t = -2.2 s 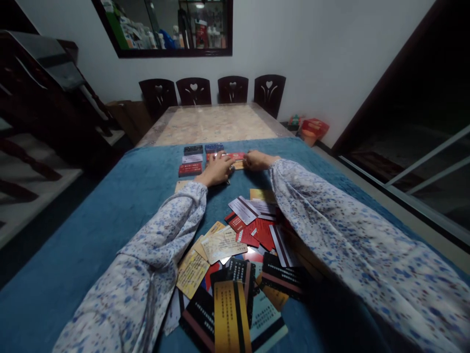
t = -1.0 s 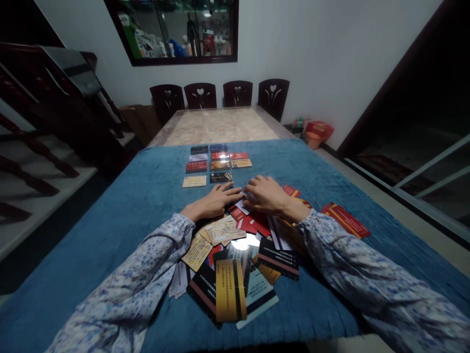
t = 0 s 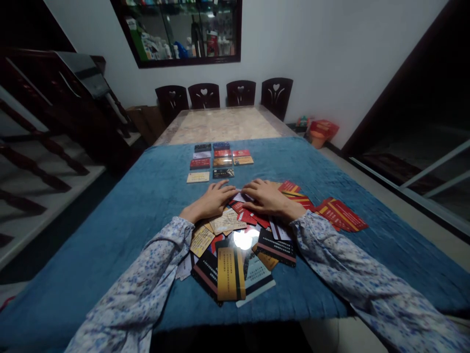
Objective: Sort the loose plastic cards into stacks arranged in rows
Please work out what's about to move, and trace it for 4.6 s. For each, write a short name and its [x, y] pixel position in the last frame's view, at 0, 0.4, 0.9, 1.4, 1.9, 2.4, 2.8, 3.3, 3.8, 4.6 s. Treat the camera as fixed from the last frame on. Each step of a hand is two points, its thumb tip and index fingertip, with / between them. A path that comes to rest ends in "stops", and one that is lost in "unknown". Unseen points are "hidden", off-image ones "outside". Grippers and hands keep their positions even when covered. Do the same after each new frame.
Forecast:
lavender plastic card: [239, 197] [238, 196] [237, 195] [239, 191] [237, 187] [232, 184] [225, 181] [223, 186] stops
left hand: [229, 200]/[240, 193] [230, 201]/[237, 199] [228, 196]/[232, 198] [224, 192]/[231, 191] [223, 193]/[230, 193] [218, 187]/[223, 182] [217, 185]/[223, 178] [209, 190]/[221, 181] stops
right hand: [243, 204]/[240, 195] [245, 202]/[244, 200] [245, 194]/[244, 194] [250, 190]/[246, 188] [247, 186]/[244, 186] [237, 182]/[236, 182] [227, 183]/[228, 184] [233, 185]/[227, 185] [235, 187]/[226, 181] [235, 191]/[227, 178]

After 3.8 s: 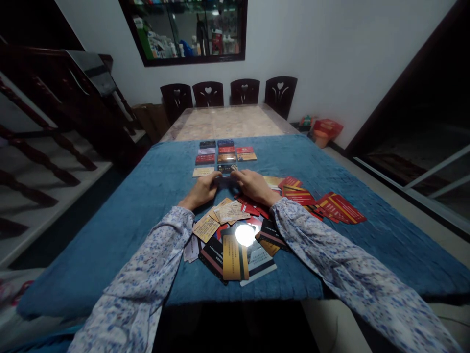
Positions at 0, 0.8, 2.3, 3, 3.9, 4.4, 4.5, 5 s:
lavender plastic card: [226, 181] [226, 180] [202, 146] [203, 147] [205, 149] stops
left hand: [216, 185]/[223, 178] [215, 187]/[225, 176] [197, 159]/[201, 154] [198, 156]/[202, 154] [200, 158]/[204, 154] [199, 158]/[203, 154] stops
right hand: [239, 182]/[230, 176] [239, 186]/[231, 173] [214, 154]/[213, 152] [215, 154]/[213, 154] [216, 155]/[212, 155] [215, 155]/[213, 154] [215, 155]/[213, 154] [219, 151]/[215, 148]

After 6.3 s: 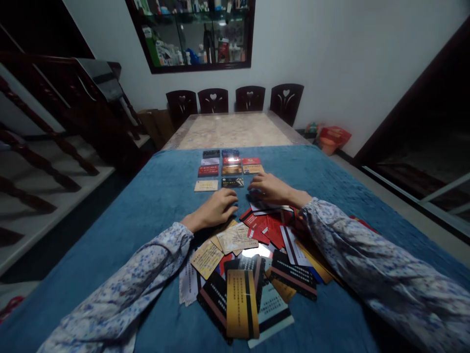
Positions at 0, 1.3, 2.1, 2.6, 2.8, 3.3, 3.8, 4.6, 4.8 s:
lavender plastic card: [260, 209] [251, 209] [256, 209] [257, 208] [256, 209] [254, 206] [251, 204] [250, 198] [250, 198]
left hand: [238, 207]/[240, 205] [255, 219]/[251, 213] [254, 216]/[257, 212] [252, 215]/[257, 209] [251, 216]/[256, 212] [245, 206]/[248, 211] [241, 205]/[249, 208] [239, 204]/[248, 192] [239, 203]/[247, 193]
right hand: [252, 194]/[247, 192] [254, 214]/[253, 216] [264, 216]/[258, 209] [268, 216]/[261, 214] [267, 216]/[260, 215] [266, 206]/[261, 208] [265, 202]/[256, 200] [264, 203]/[255, 193] [264, 203]/[254, 192]

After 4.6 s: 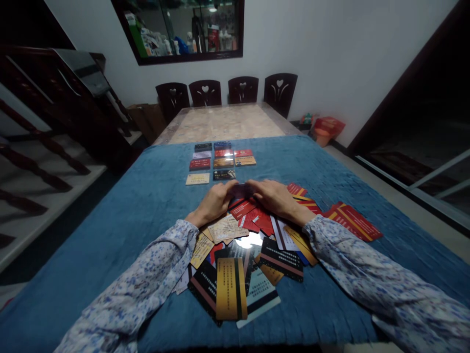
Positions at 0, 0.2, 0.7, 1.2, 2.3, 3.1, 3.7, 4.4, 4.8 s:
lavender plastic card: [242, 190] [242, 190] [243, 186] [243, 186] [204, 152] [198, 152] [200, 155] stops
left hand: [230, 196]/[239, 184] [230, 195]/[238, 185] [230, 196]/[239, 180] [228, 194]/[237, 178] [197, 163]/[202, 154] [194, 160]/[197, 157] [195, 162]/[197, 161] [194, 161]/[197, 160] [192, 157]/[198, 155]
right hand: [255, 194]/[246, 185] [255, 194]/[245, 184] [254, 192]/[247, 179] [254, 191]/[247, 178] [216, 160]/[214, 151] [210, 157]/[208, 154] [211, 159]/[208, 157] [212, 158]/[210, 156] [217, 154]/[213, 151]

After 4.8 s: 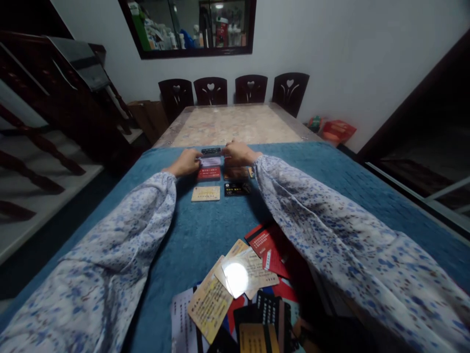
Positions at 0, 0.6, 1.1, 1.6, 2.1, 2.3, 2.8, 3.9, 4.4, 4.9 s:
red plastic card: [259, 238] [259, 238] [259, 238] [267, 233] [267, 238] [267, 238] [266, 238] [261, 241] [257, 235] [256, 231]
left hand: [198, 163]/[204, 161] [216, 174]/[221, 179] [235, 201]/[243, 203] [263, 235]/[260, 226] [267, 251]/[264, 231] [267, 251]/[263, 232] [265, 248]/[257, 236] [246, 238]/[251, 236] [241, 236]/[254, 233] [238, 232]/[250, 232]
right hand: [227, 161]/[222, 157] [243, 167]/[242, 172] [268, 193]/[267, 197] [272, 228]/[265, 217] [271, 235]/[264, 221] [273, 235]/[263, 222] [271, 235]/[259, 222] [270, 228]/[263, 225] [270, 221]/[258, 218] [268, 217]/[260, 213]

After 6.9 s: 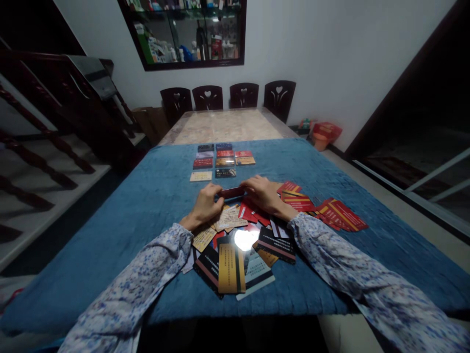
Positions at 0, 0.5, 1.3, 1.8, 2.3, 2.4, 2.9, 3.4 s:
red plastic card: [233, 193] [233, 193] [229, 185] [224, 179] [213, 172] [210, 170] [203, 162] [203, 163]
left hand: [220, 197]/[223, 197] [221, 197]/[226, 190] [217, 189]/[221, 182] [212, 187]/[216, 173] [203, 180]/[208, 166] [201, 178]/[206, 165] [195, 168]/[199, 162] [195, 168]/[199, 166]
right hand: [245, 188]/[239, 188] [247, 189]/[238, 185] [241, 187]/[235, 178] [232, 180]/[229, 172] [222, 177]/[217, 165] [220, 175]/[216, 164] [213, 166]/[212, 162] [212, 166]/[210, 163]

